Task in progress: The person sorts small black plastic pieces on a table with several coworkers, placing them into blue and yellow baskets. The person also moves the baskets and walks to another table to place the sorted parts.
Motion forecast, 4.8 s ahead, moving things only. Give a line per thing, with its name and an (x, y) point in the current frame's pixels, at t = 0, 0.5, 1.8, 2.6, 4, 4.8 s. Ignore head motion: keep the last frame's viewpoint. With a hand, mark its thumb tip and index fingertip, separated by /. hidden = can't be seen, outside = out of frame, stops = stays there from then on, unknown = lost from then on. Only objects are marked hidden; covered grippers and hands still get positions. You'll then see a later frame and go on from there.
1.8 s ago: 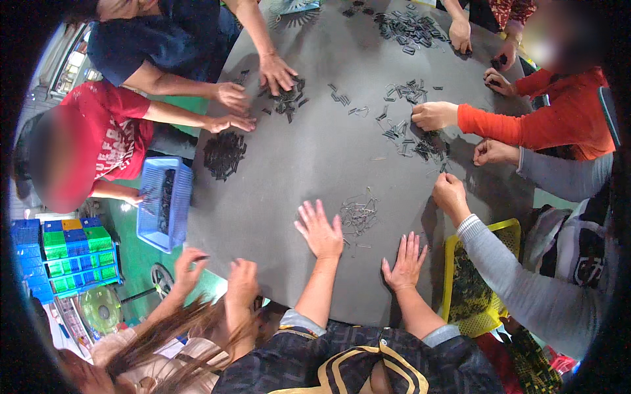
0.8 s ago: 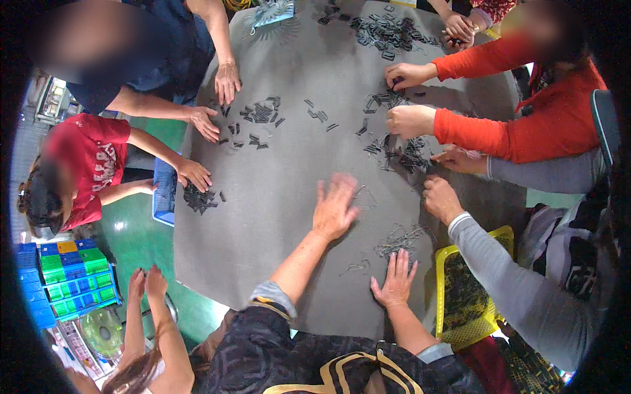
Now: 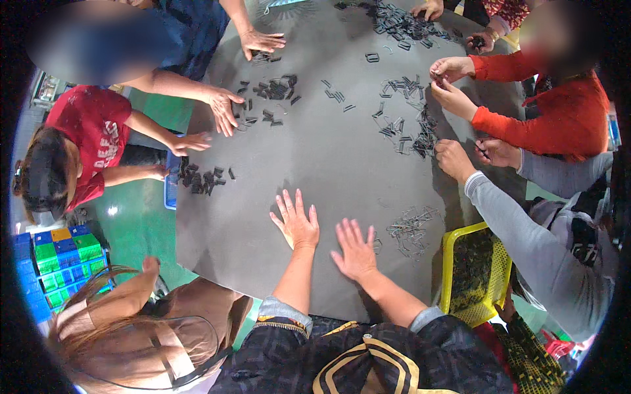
pile of thin metal wire clips: (410, 229) (428, 230) (428, 214) hidden hidden (441, 223)
right hand: (338, 252)/(346, 224) (388, 212)/(408, 192) (398, 212)/(421, 198) (347, 239)/(346, 213) (337, 273)/(338, 245) (362, 268)/(369, 242)

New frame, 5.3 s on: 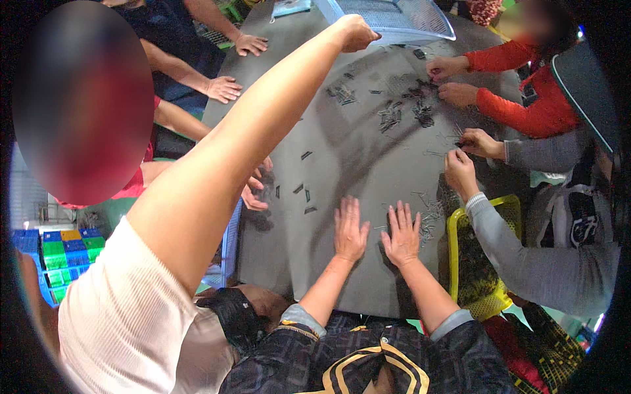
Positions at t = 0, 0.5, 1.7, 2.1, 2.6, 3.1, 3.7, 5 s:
bunch of narrow black plastic pieces: hidden hidden (397, 110) (328, 166) stops
left hand: (373, 228)/(363, 203) (401, 178)/(397, 153) (390, 144)/(390, 126) (294, 189)/(292, 182) (320, 207)/(317, 187) (326, 227)/(317, 208) (330, 213)/(326, 193) (371, 168)/(355, 145)
right hand: (383, 232)/(394, 206) (388, 221)/(415, 199) (393, 222)/(418, 203) (395, 221)/(419, 203) (397, 220)/(421, 200) (394, 220)/(418, 198) (375, 271)/(348, 265) (379, 223)/(398, 203)

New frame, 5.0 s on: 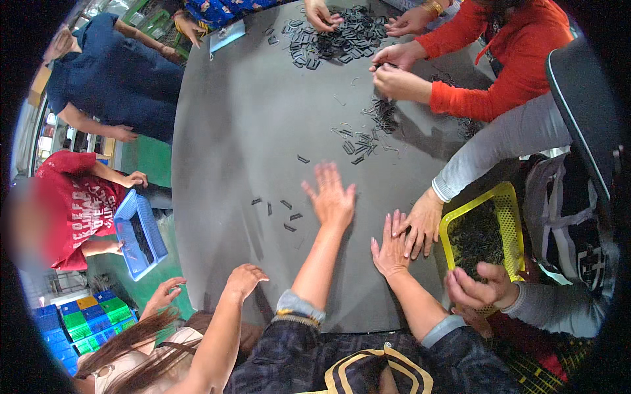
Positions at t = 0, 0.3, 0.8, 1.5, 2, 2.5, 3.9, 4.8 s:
bunch of narrow black plastic pieces: (284, 209) (275, 190) (270, 157) (270, 157) (270, 157) hidden hidden hidden
left hand: (352, 186)/(328, 164) (327, 188)/(300, 172) (359, 153)/(346, 131) (361, 189)/(344, 167) (354, 171)/(343, 142) (345, 116)/(334, 95) (277, 149)/(275, 140) (306, 205)/(294, 187)
right hand: (374, 241)/(390, 215) (360, 271)/(360, 247) (373, 233)/(380, 209) (377, 189)/(390, 168) (372, 200)/(382, 176) (372, 200)/(387, 176) (366, 198)/(382, 174) (369, 195)/(384, 171)

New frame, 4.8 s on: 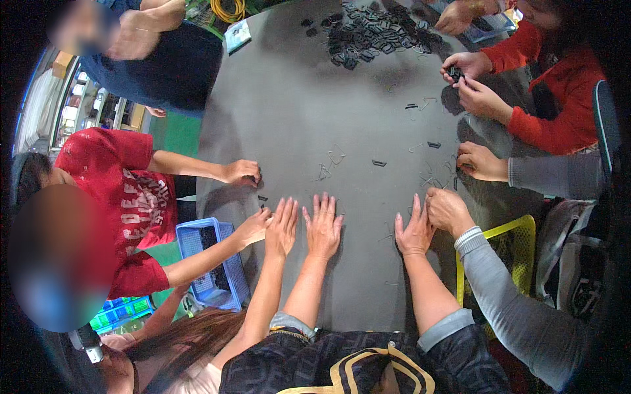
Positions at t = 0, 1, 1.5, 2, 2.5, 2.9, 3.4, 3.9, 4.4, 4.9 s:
left hand: (332, 217)/(322, 197) (363, 182)/(346, 161) (349, 207)/(336, 189) (347, 208)/(336, 190) (344, 209)/(332, 191) (348, 211)/(335, 192) (350, 214)/(338, 195) (350, 214)/(338, 195) (354, 213)/(341, 194) (357, 205)/(343, 189)
right hand: (398, 217)/(418, 194) (403, 215)/(422, 196) (389, 239)/(409, 215) (391, 194)/(400, 171) (376, 213)/(383, 188) (358, 194)/(362, 170) (368, 122)/(376, 100) (393, 145)/(410, 124) (383, 246)/(399, 223) (403, 306)/(414, 286)

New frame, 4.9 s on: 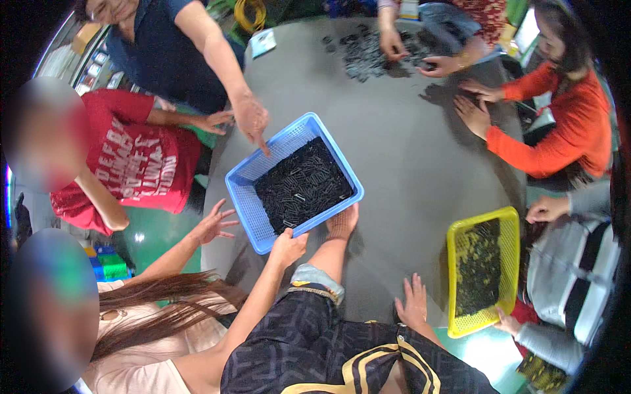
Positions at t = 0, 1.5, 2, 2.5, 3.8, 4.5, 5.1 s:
left hand: (350, 200)/(338, 185) (355, 285)/(355, 259) (340, 286)/(334, 256) (395, 241)/(416, 254) (313, 277)/(277, 260) (297, 273)/(253, 256) (279, 287)/(240, 262)
right hand: (395, 301)/(405, 280) (427, 326)/(450, 314) (424, 318)/(446, 309) (421, 320)/(445, 307) (443, 302)/(447, 291) (458, 310)/(455, 304) (445, 312)/(448, 307)

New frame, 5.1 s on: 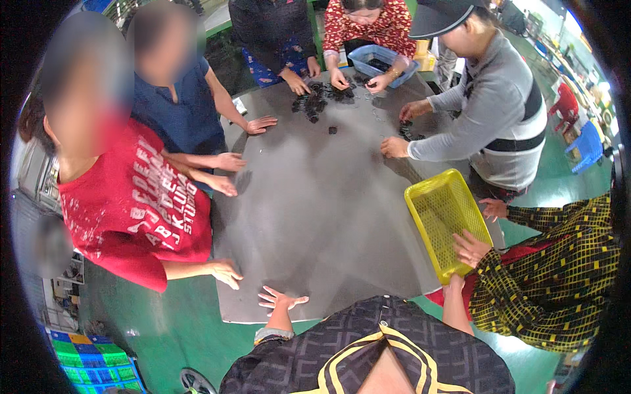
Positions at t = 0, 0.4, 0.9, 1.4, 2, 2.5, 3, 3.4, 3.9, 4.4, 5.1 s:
black plastic buckle: hidden hidden hidden hidden hidden hidden (316, 236) (320, 244) (306, 249) (313, 266) (318, 273)
black plastic buckle: hidden hidden hidden hidden (319, 157) (322, 166) (368, 209) stops
left hand: (305, 299)/(263, 287) (306, 313)/(256, 302) (299, 321)/(248, 306) (299, 327)/(248, 309) (322, 284)/(317, 262) (323, 175)/(308, 158) (313, 251)/(309, 241) (326, 250)/(320, 250) (314, 235)/(312, 233) (361, 239)/(357, 216) (321, 285)/(317, 269)
right hand: (454, 267)/(455, 266) (451, 288)/(452, 290) (405, 320)/(432, 308) (404, 314)/(427, 296) (369, 287)/(403, 240) (371, 304)/(409, 256) (369, 300)/(407, 254) (369, 300)/(407, 253) (371, 300)/(406, 251) (370, 308)/(406, 261) (367, 309)/(381, 262)

